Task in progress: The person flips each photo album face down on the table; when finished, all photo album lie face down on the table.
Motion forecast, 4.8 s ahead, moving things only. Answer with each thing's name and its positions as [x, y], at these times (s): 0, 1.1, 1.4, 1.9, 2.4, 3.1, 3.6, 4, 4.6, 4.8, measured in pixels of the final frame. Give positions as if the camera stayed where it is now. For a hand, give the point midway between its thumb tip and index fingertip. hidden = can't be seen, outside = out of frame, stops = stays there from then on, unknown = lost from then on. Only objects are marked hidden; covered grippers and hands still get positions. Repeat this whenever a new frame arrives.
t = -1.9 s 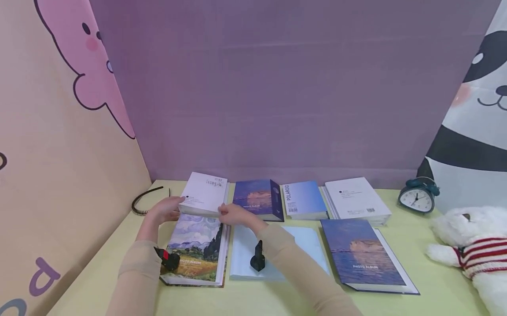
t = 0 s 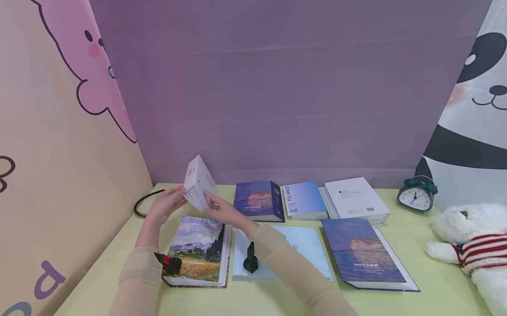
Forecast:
small white photo album: [199, 183] [206, 183] [208, 183] [216, 189] [216, 191] [211, 192] [206, 195] stops
left hand: [198, 186] [204, 186] [208, 191] [215, 198] [218, 200] [216, 199] [216, 200] [218, 200] stops
right hand: [215, 198] [217, 187] [218, 187] [229, 190] [233, 191] [230, 197] [227, 201] [226, 202] [228, 202] [233, 202]

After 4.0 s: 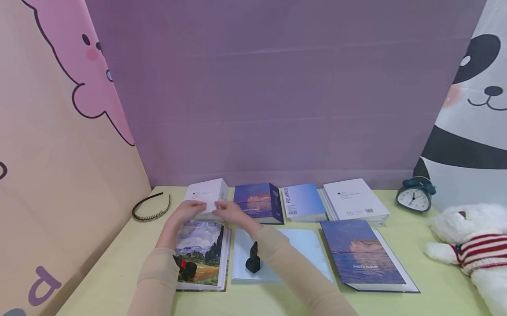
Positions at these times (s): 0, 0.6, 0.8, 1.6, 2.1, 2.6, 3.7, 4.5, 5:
left hand: [217, 203] [218, 204] [219, 202] [236, 195] [258, 199] [282, 204] [331, 237] [336, 249] [343, 249]
right hand: [225, 205] [227, 205] [232, 205] [258, 197] [286, 201] [321, 209] [358, 246] [364, 265] [364, 265]

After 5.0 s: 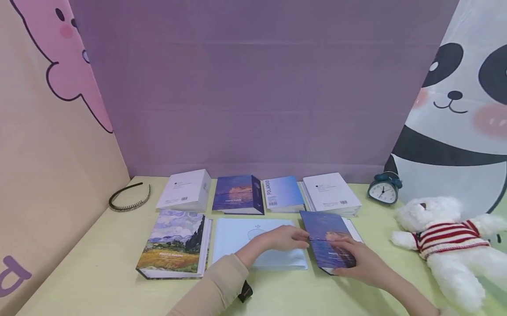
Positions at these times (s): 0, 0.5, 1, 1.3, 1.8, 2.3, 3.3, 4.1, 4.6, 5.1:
large blue seascape photo album: [332, 241] [335, 241] [336, 233] [332, 229] [335, 223] [337, 227] [348, 238] [347, 244] stops
left hand: [318, 238] [320, 231] [322, 223] [325, 216] [330, 215] [330, 218] [333, 243] stops
right hand: [336, 252] [340, 250] [344, 238] [344, 231] [350, 223] [357, 219] [374, 221] [373, 235] [371, 241] [370, 241]

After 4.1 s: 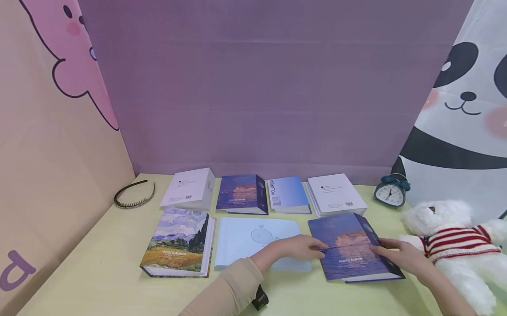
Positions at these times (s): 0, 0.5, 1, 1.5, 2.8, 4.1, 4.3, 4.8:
left hand: [334, 248] [335, 248] [335, 245] [329, 236] [255, 218] [236, 223] [237, 219] [232, 217]
right hand: [380, 239] [377, 245] [376, 244] [367, 230] [276, 224] [247, 244] [247, 243] [246, 237]

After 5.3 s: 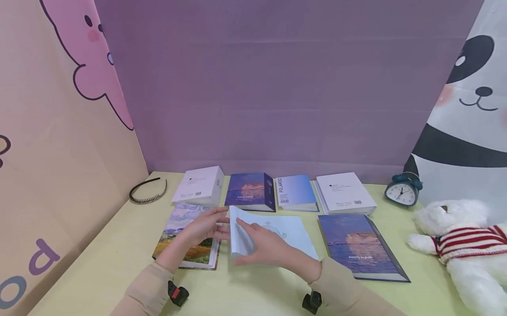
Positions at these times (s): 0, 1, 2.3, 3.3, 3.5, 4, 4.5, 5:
light blue whale photo album: [271, 237] [278, 237] [270, 209] [274, 221] [275, 223] [273, 234] [274, 238] [275, 240]
left hand: [239, 209] [246, 208] [260, 207] [257, 225] stops
right hand: [245, 236] [251, 210] [284, 186] [303, 193] [305, 205] [311, 219] [316, 228] [313, 235]

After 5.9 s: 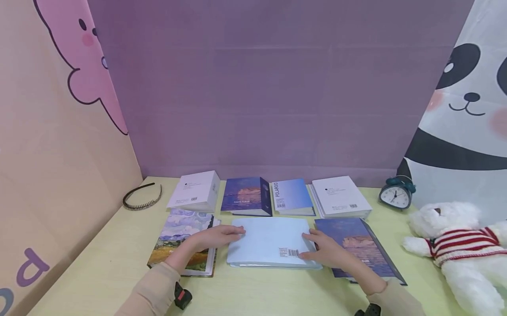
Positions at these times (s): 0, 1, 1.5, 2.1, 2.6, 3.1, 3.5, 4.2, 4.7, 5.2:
wheat field painting photo album: [184, 242] [184, 242] [184, 242] [184, 242] [184, 242] [185, 242] [184, 240] [178, 232] [172, 231] [172, 228]
left hand: [255, 229] [239, 224] [218, 221] [189, 214] [181, 222] [183, 227] [181, 222] [178, 209] [174, 207] [173, 202]
right hand: [308, 242] [284, 221] [252, 221] [225, 228] [214, 240] [215, 247] [214, 246] [203, 242] [186, 235] [185, 227]

